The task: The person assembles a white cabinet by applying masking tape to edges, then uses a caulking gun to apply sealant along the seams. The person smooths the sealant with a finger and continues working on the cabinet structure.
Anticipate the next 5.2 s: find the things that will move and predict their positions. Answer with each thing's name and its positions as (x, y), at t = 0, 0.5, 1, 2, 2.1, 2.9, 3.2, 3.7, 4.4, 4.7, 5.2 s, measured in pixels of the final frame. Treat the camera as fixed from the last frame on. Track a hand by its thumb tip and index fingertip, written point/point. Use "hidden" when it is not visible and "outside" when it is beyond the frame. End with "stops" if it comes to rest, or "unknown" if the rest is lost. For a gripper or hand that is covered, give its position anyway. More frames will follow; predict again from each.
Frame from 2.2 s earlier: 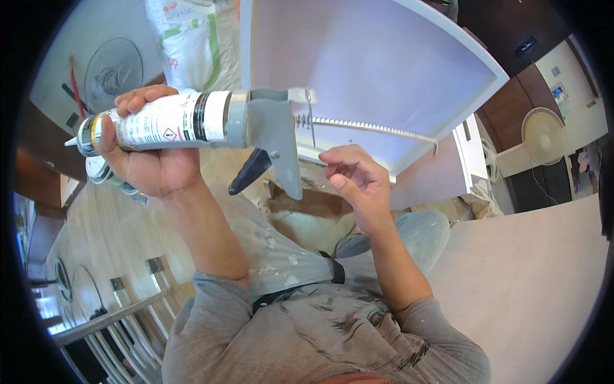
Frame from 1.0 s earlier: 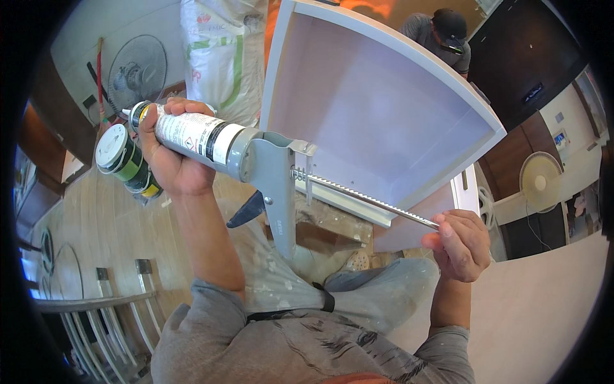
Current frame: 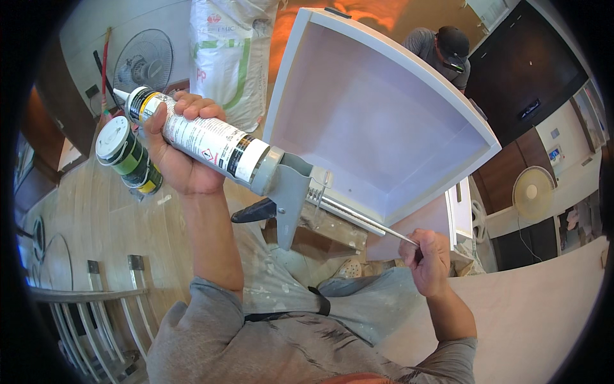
grey caulking gun with sealant tube: (251, 163) (257, 157) (306, 180) (477, 328) (475, 312) (431, 244) stops
left hand: (159, 110)/(176, 99) (168, 109)/(182, 99) (196, 120)/(217, 103) (457, 277)/(462, 283) (451, 257)/(457, 266) (417, 214)/(417, 217) stops
right hand: (431, 234)/(408, 263) (432, 222)/(419, 255) (326, 260)/(327, 219) (473, 369)/(469, 351) (469, 350)/(469, 332) (435, 267)/(428, 267) (433, 268)/(425, 268) (436, 265)/(423, 267) (436, 263)/(426, 274) (435, 264)/(426, 274) (435, 262)/(426, 269)

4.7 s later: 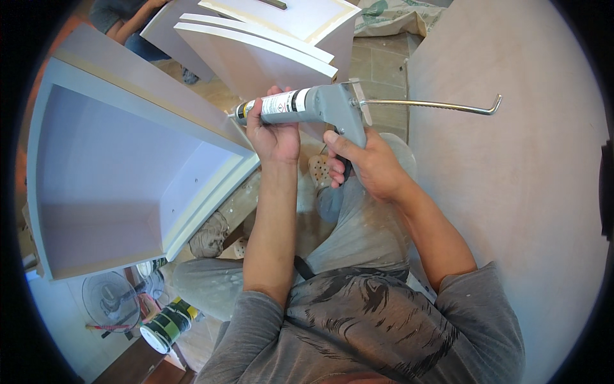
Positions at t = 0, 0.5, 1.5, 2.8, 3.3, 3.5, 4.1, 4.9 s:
grey caulking gun with sealant tube: (306, 104) (301, 103) (304, 108) (334, 133) (343, 139) (317, 132) (338, 133) (355, 148)
left hand: (254, 100)/(266, 91) (253, 100)/(264, 91) (253, 107)/(268, 94) (274, 135)/(292, 115) (277, 138)/(297, 119) (262, 129)/(281, 109) (275, 135)/(295, 115) (288, 152)/(310, 128)
right hand: (325, 133)/(335, 156) (320, 133)/(329, 147) (329, 143)/(338, 162) (364, 179)/(382, 195) (370, 191)/(378, 191) (345, 180)/(364, 201) (368, 177)/(380, 189) (388, 207)/(393, 201)

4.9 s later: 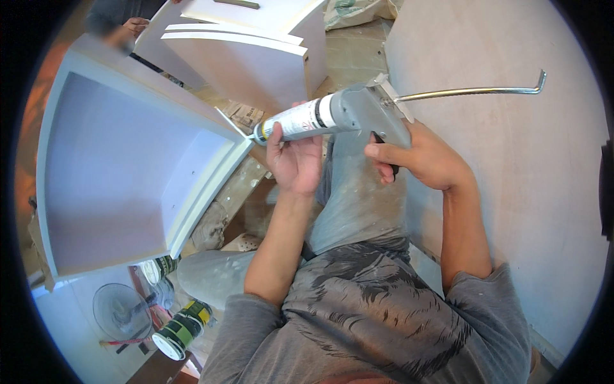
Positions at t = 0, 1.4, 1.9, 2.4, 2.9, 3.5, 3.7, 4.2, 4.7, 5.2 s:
grey caulking gun with sealant tube: (331, 112) (198, 376) (163, 351) (169, 350) (196, 337) (184, 338) (182, 338) (182, 310) (188, 320) (187, 327)
left hand: (273, 127)/(292, 106) outside (149, 373)/(146, 366) (156, 374)/(153, 363) (196, 376)/(188, 368) (178, 346)/(179, 346) (171, 340)/(173, 341) (178, 333)/(172, 327) (183, 353)/(178, 341) (176, 353)/(174, 342)
right hand: (366, 155)/(374, 154) (215, 249)/(202, 244) (373, 129)/(375, 133) (356, 190)/(359, 192) (231, 206)/(222, 201) (221, 193)/(220, 190) (221, 192)/(214, 191) (229, 207)/(228, 204) (245, 107)/(238, 111) (236, 108)/(219, 107)

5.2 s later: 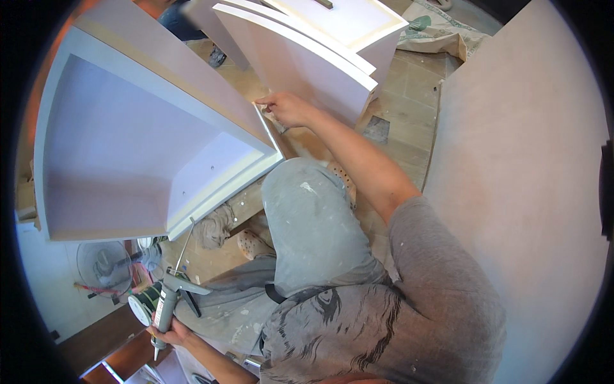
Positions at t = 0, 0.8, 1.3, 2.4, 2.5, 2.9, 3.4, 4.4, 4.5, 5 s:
right hand: (275, 107)/(257, 101) (282, 119)/(258, 111) (291, 131)/(268, 126) (300, 142)/(282, 144) (298, 138)/(281, 138) (304, 124)/(289, 114) (292, 135)/(279, 107) (297, 159)/(284, 148) (296, 159)/(284, 148) (303, 156)/(287, 149)

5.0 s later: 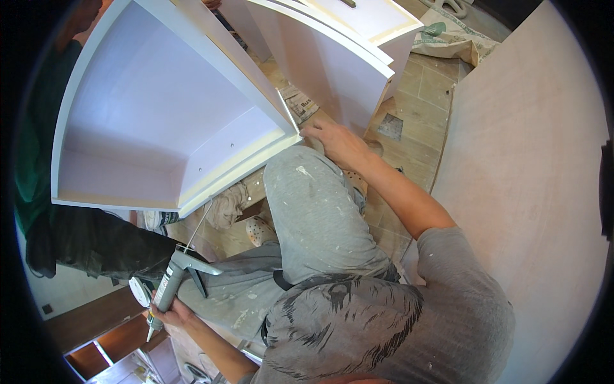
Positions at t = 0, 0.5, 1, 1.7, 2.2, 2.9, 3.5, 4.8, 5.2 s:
grey caulking gun with sealant tube: (171, 281) (171, 281) (171, 282) (170, 283) (174, 282) (158, 262) (461, 112) (403, 164) (388, 176)
right hand: (321, 141)/(306, 133) (330, 139)/(305, 130) (332, 140)/(307, 134) (332, 140)/(306, 133) (337, 133)/(312, 125) (208, 313)/(123, 78) (456, 172)/(519, 117) (404, 174)/(433, 165) (438, 120)/(473, 103)

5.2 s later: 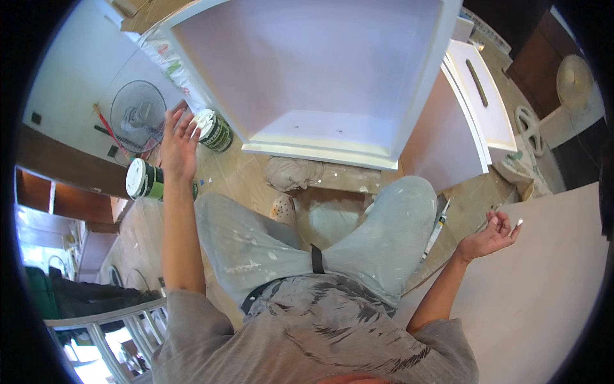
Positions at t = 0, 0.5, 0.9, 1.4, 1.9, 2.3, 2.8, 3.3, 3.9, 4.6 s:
white open cabinet drawer: (317, 72) (315, 56) (312, 64) (315, 73) (278, 86) (293, 89) stops
left hand: (165, 116)/(182, 111) (213, 62)/(230, 57) (226, 56)/(244, 53) (205, 85)/(233, 81) (201, 84)/(231, 86) (171, 143)/(189, 127) (294, 198)/(299, 198) (320, 188)/(314, 195) (309, 191)/(315, 199) (312, 213)/(313, 176)
right hand: (491, 218)/(516, 221) (425, 90)/(492, 83) (428, 70)/(483, 73) (420, 40)/(465, 30) (349, 150)/(363, 112) (281, 207)/(277, 150) (334, 187)/(338, 136) (350, 198)/(350, 157) (348, 206)/(344, 164) (320, 214)/(311, 171)

